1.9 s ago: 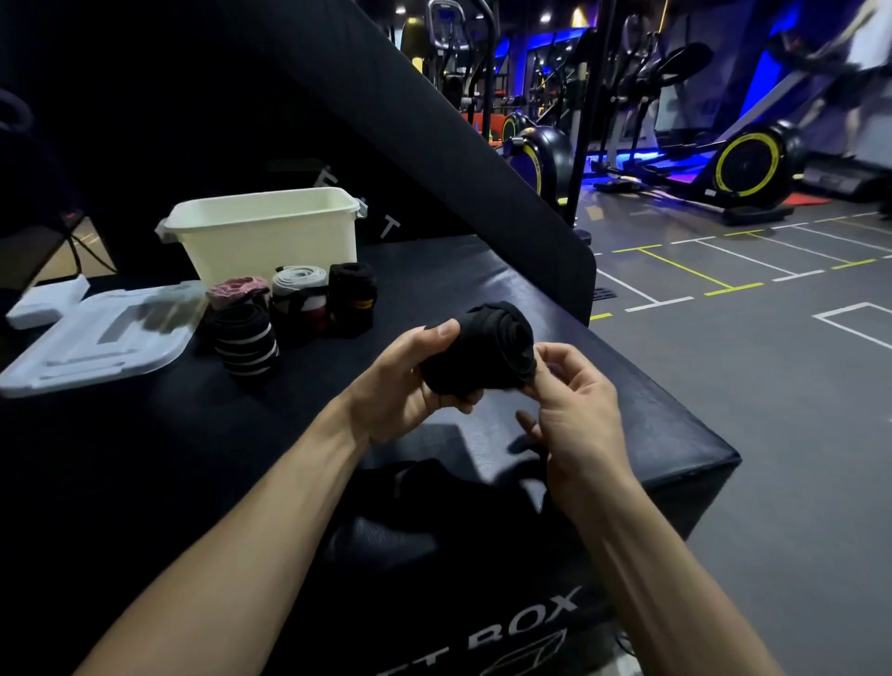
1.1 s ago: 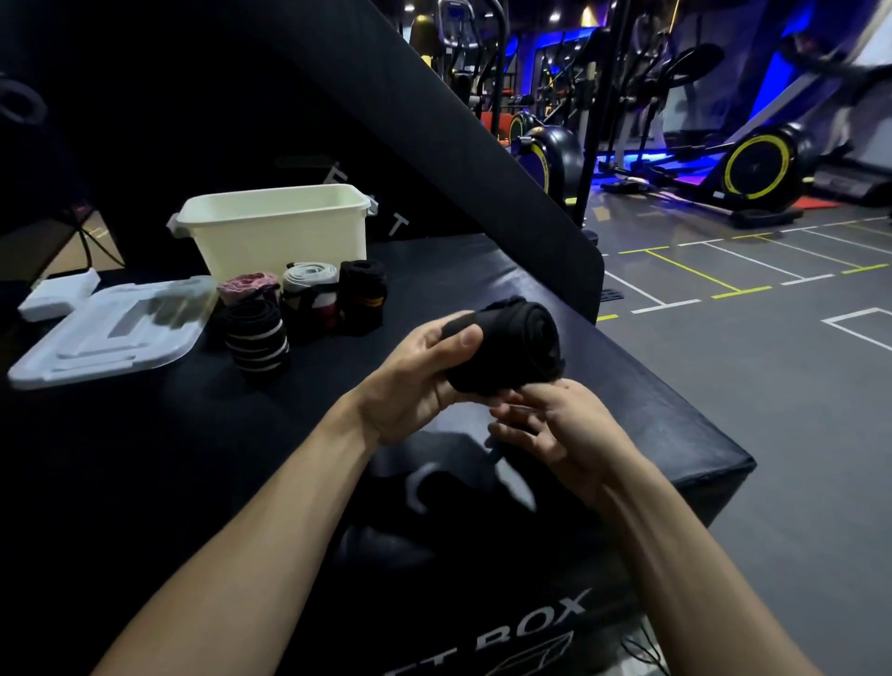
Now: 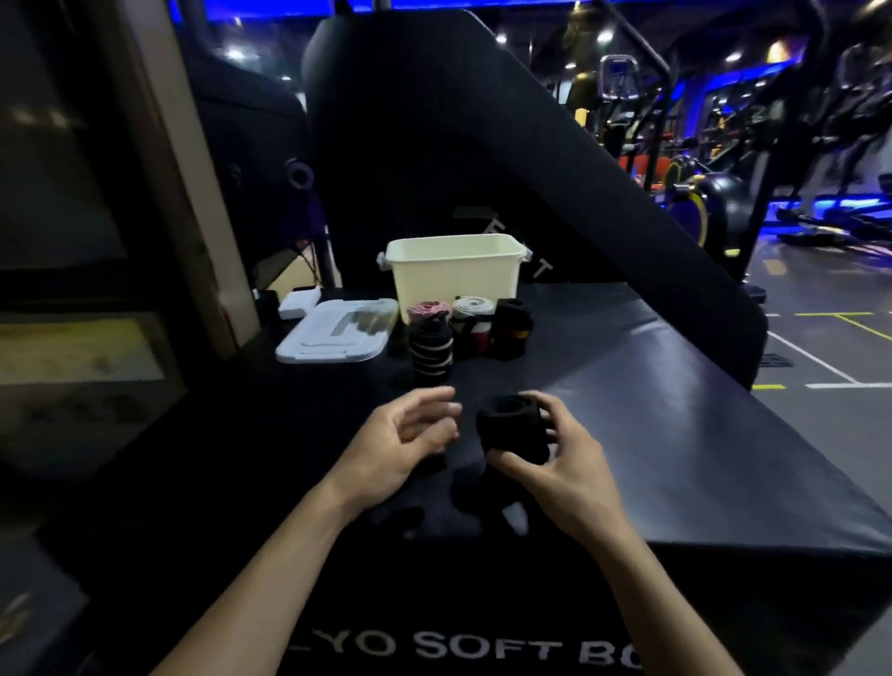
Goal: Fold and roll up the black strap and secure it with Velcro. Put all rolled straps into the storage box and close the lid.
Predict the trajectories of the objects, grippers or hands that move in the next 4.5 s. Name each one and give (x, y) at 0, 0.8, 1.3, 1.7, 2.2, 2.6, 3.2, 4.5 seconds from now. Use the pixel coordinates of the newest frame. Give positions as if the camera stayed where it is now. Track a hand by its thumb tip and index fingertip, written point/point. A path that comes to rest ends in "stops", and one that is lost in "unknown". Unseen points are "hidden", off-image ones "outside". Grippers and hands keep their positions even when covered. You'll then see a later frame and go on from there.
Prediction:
plain black rolled strap: (511, 431) (456, 327) (465, 311) (462, 312) (443, 244) (182, 304) (193, 363) (205, 345)
black rolled strap with white stripes: (431, 348) (431, 348) (431, 348) (431, 348) hidden hidden hidden (410, 283)
cream plastic storage box: (454, 275) (454, 275) (457, 269) (380, 202) (309, 372) (315, 400) (346, 378) (346, 378)
left hand: (454, 429)/(457, 396) (374, 362)/(382, 359) (411, 273)/(413, 270) (323, 221)/(313, 211) (195, 391)/(187, 369) (212, 338)/(227, 338) (186, 350)/(224, 323) (193, 347)/(236, 330)
right hand: (492, 455)/(512, 400) (474, 365)/(485, 322) (469, 358)/(489, 317) (468, 351)/(488, 323) (469, 256)/(515, 236) (305, 328)/(305, 292) (280, 391)/(257, 365) (426, 277)/(425, 254)

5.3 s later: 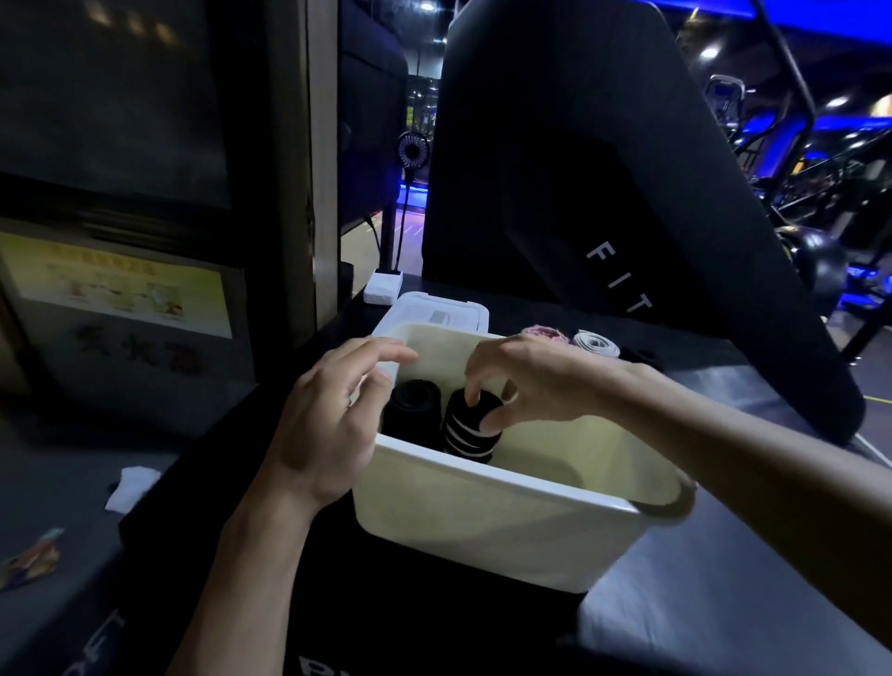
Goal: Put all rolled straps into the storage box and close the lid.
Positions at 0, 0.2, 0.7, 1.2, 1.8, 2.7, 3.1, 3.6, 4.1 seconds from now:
black rolled strap with orange stripe: (643, 361) (643, 361) (646, 368) (650, 349) (552, 380) (546, 430) stops
white rolled strap: (595, 347) (595, 347) (595, 347) (595, 347) (595, 347) (595, 347) (596, 343) (610, 275) (425, 407)
left hand: (380, 366)/(416, 355) (390, 371)/(426, 360) (398, 371)/(434, 360) (399, 372)/(434, 360) (396, 370)/(432, 360) (394, 369)/(434, 362) (396, 361)/(434, 357) (389, 366)/(427, 359) (380, 366)/(410, 334)
right hand: (481, 424)/(471, 404) (551, 323)/(548, 328) (632, 389)/(634, 383) (664, 352)/(651, 337) (577, 373)/(557, 373) (602, 326)/(586, 322) (599, 364)/(598, 353) (610, 295)/(629, 274) (443, 442)/(438, 419)

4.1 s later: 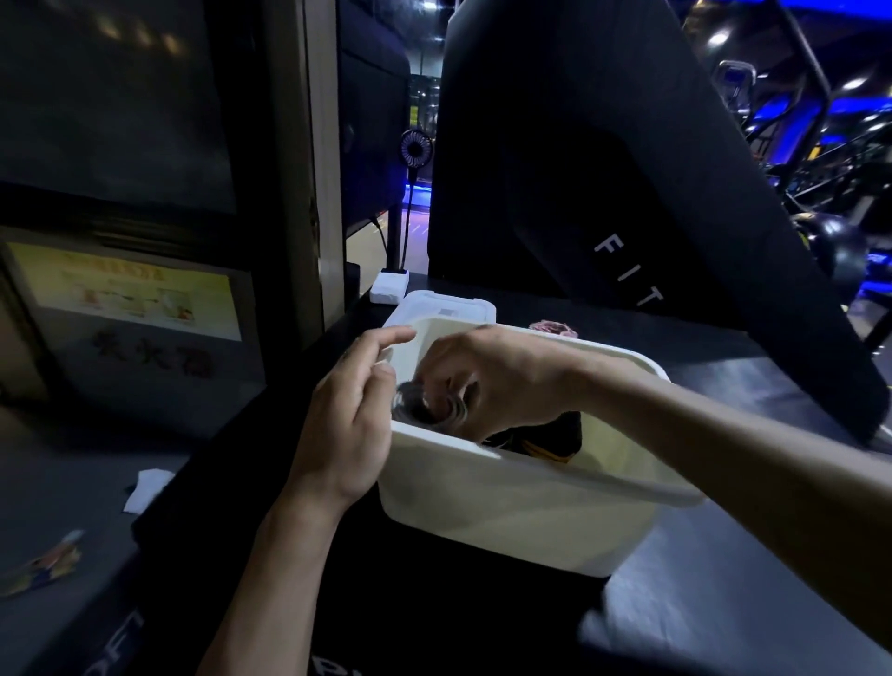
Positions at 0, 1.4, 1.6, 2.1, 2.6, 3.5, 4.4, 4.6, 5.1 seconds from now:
white rolled strap: (429, 404) (435, 424) (435, 424) (435, 424) (435, 424) hidden hidden hidden hidden
pink rolled strap: (553, 330) (554, 329) (560, 324) (528, 396) (501, 436) (617, 379) (617, 379) (617, 379) hidden
translucent white box lid: (443, 309) (443, 309) (443, 309) (443, 309) (443, 309) (443, 309) (428, 310) (405, 188) (642, 330)
left hand: (383, 364)/(413, 332) (389, 368)/(432, 348) (388, 368)/(432, 351) (391, 364)/(431, 350) (439, 400)/(441, 356) (444, 319)/(424, 312) (379, 315)/(376, 311) (345, 233)/(347, 221) (480, 285)/(498, 287)
right hand: (449, 439)/(442, 416) (563, 353)/(545, 338) (567, 344)/(554, 329) (573, 374)/(550, 355) (531, 452)/(508, 453) (652, 384)/(652, 403) (650, 390)/(665, 410) (647, 382)/(642, 396) (795, 341)/(789, 357)

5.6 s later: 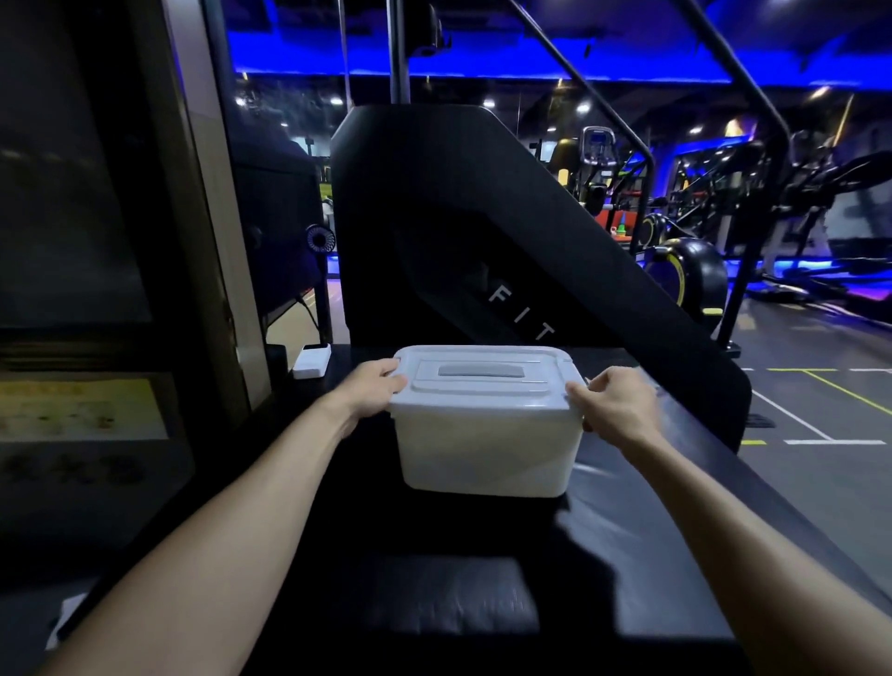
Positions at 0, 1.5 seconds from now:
left hand: (404, 383)/(405, 370) (460, 418)/(448, 390)
right hand: (573, 386)/(582, 418) (544, 404)/(554, 413)

